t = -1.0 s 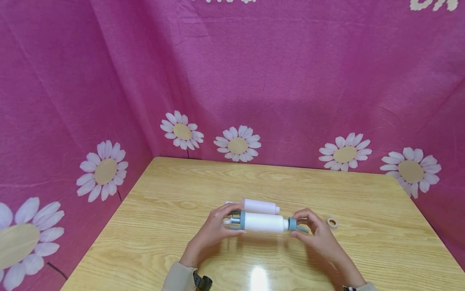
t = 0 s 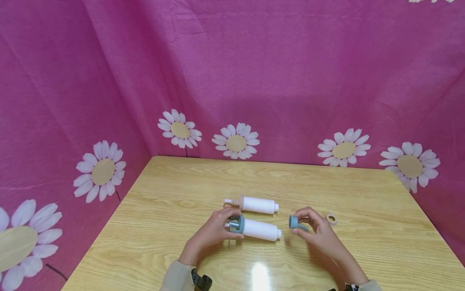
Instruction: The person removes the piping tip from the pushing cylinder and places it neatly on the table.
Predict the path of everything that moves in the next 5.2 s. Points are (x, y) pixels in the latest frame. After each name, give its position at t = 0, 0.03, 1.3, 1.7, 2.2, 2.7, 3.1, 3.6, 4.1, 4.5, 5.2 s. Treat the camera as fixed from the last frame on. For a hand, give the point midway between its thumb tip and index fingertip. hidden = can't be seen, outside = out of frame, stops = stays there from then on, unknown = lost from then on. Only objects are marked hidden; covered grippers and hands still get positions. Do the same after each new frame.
blue screw ring: (294, 222) (293, 222) (294, 222) (292, 221) (281, 222) (271, 223) (268, 225) (266, 223) (264, 222) (264, 225) (265, 228)
blue piping tip: (303, 227) (303, 227) (302, 227) (301, 226) (290, 227) (279, 227) (276, 228) (273, 224) (272, 224) (272, 225) (265, 228)
left hand: (246, 223) (246, 223) (244, 221) (248, 215) (259, 217) (267, 221) (269, 222) (265, 220) (264, 220) (265, 222) (264, 225)
right hand: (293, 219) (293, 219) (294, 219) (292, 219) (282, 219) (272, 222) (270, 223) (277, 221) (279, 224) (278, 223) (274, 224)

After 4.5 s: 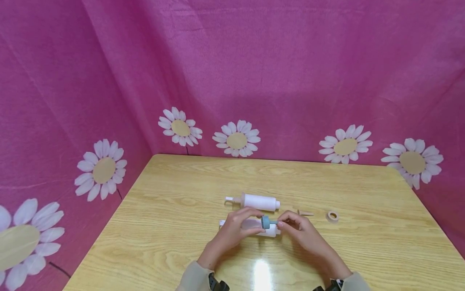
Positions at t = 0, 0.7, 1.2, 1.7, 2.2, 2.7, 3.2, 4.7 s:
blue screw ring: (265, 222) (266, 226) (266, 225) (269, 226) (275, 224) (289, 225) (302, 226) (336, 231)
blue piping tip: (273, 222) (266, 225) (267, 225) (262, 225) (261, 222) (264, 221) (275, 222) (300, 227)
left hand: (266, 220) (265, 223) (265, 223) (264, 222) (261, 221) (264, 220) (275, 220) (300, 225)
right hand: (279, 221) (275, 221) (268, 222) (270, 222) (276, 221) (290, 221) (303, 222) (335, 227)

